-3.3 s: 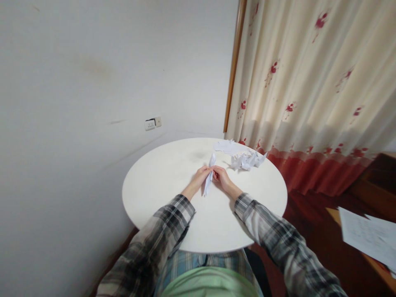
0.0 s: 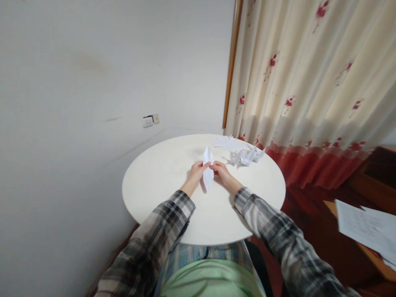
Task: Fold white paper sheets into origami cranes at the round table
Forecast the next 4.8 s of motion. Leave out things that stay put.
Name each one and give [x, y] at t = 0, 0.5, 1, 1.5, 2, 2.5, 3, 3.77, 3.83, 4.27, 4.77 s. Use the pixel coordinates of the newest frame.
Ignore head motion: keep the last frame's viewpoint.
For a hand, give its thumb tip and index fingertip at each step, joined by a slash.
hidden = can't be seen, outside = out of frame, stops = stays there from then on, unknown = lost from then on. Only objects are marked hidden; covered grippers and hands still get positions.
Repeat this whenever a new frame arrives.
partly folded white paper crane: [208, 169] [208, 172] [207, 172] [208, 177] [208, 179] stops
left hand: [212, 163]/[209, 165] [214, 166]/[212, 165] [214, 167]/[214, 166] [215, 173]/[216, 171] [216, 175]/[216, 174] stops
right hand: [210, 167]/[214, 169] [211, 164]/[211, 165] [216, 162]/[214, 162] [218, 164]/[216, 163] [221, 161]/[220, 162] stops

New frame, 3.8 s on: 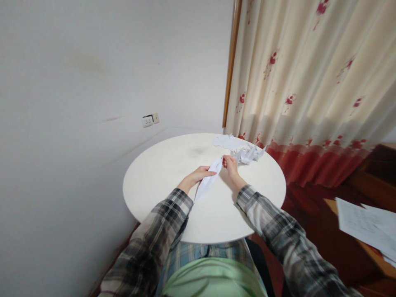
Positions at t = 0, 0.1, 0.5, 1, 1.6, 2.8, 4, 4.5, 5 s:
left hand: [217, 175]/[217, 174] [217, 175]/[217, 173] [216, 173]/[216, 172] [217, 175]/[216, 174] [215, 170]/[215, 170] [209, 161]/[210, 163] [207, 162]/[206, 164] stops

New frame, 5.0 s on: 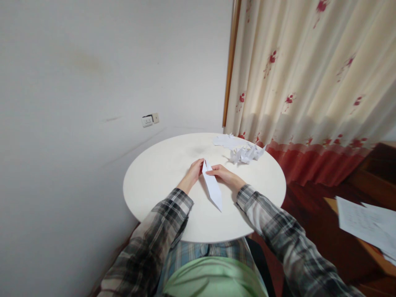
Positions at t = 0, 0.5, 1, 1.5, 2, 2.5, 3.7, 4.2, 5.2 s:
partly folded white paper crane: [212, 184] [211, 182] [211, 183] [211, 185] [211, 184] [212, 173] [216, 165] [222, 159] [226, 157]
left hand: [205, 159]/[205, 162] [212, 164]/[211, 166] [209, 162]/[209, 162] [205, 162]/[204, 165] [208, 160]/[206, 164] [212, 162]/[211, 167] [217, 168]/[217, 170] [220, 177]/[219, 180] [220, 175]/[220, 183]
right hand: [207, 175]/[208, 176] [208, 170]/[208, 170] [206, 173]/[206, 173] [206, 175]/[206, 175] [206, 174]/[206, 174] [211, 163]/[212, 163] [213, 161]/[214, 165] [219, 156]/[219, 158] [224, 154]/[223, 156]

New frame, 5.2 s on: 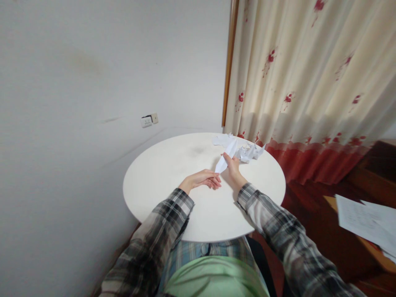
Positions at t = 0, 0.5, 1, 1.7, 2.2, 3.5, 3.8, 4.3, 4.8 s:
partly folded white paper crane: [226, 157] [226, 157] [216, 160] [211, 173] [209, 177] stops
left hand: [220, 174]/[220, 183] [217, 167]/[219, 177] [214, 166]/[217, 164] [216, 166]/[216, 167] [216, 167]/[215, 166] stops
right hand: [224, 154]/[223, 155] [224, 154]/[224, 154] [214, 161]/[214, 164] [219, 155]/[217, 158] [217, 159]/[217, 160] [221, 157]/[219, 155] [215, 160]/[216, 162] [218, 158]/[218, 158] [222, 156]/[219, 157]

